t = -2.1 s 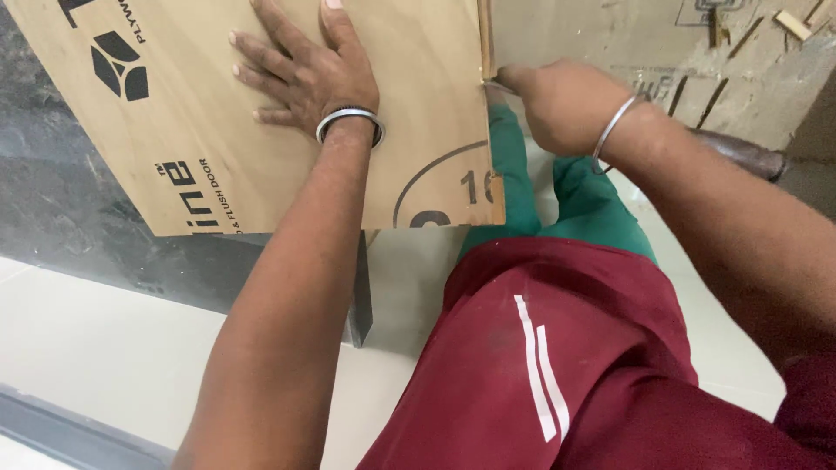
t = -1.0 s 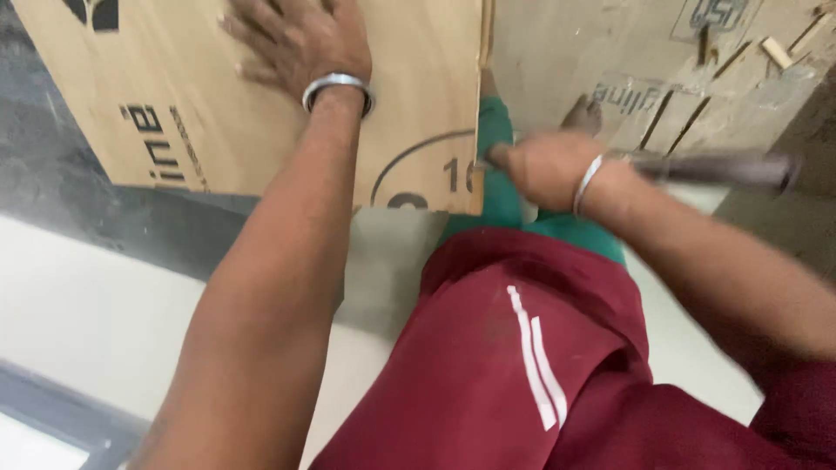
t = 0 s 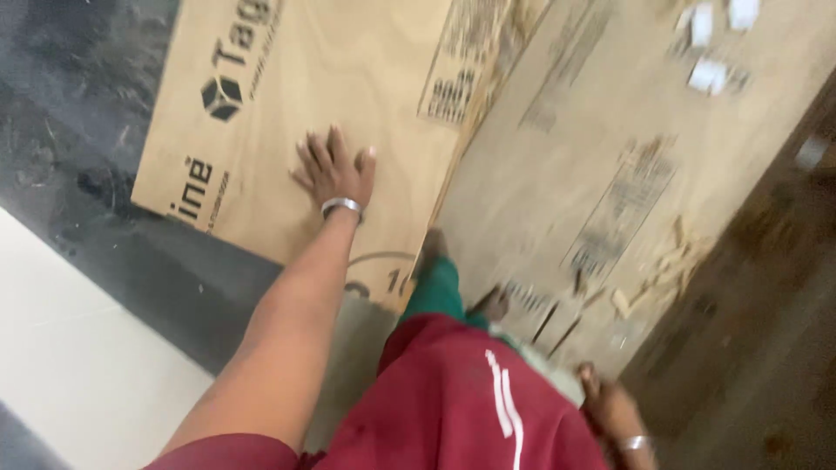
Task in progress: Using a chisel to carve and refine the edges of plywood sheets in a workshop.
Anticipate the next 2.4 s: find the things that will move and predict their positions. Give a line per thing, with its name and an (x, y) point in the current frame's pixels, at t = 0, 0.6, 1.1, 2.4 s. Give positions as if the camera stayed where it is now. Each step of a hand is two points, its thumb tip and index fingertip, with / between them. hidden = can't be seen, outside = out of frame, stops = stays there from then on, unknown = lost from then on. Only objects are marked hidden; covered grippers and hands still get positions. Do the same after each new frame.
square Tagline plywood sheet: (320, 91) (320, 91) (308, 30) (324, 26)
chisel with dark wooden handle: (616, 268) (688, 294) hidden (578, 37)
left hand: (371, 158)/(333, 130) (366, 182)/(336, 160) (423, 254)/(388, 235) (417, 285)/(380, 279)
right hand: (582, 370)/(579, 377) (658, 255)/(656, 272) (626, 115)/(636, 118) (514, 19)/outside

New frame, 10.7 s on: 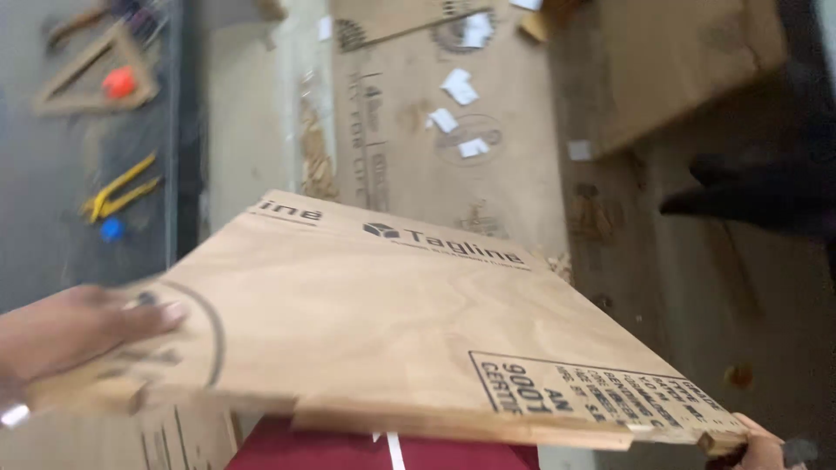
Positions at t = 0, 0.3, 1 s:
square Tagline plywood sheet: (385, 320) (440, 278) (507, 192)
left hand: (180, 312)/(174, 327) (320, 190)/(299, 206) (437, 93)/(426, 96)

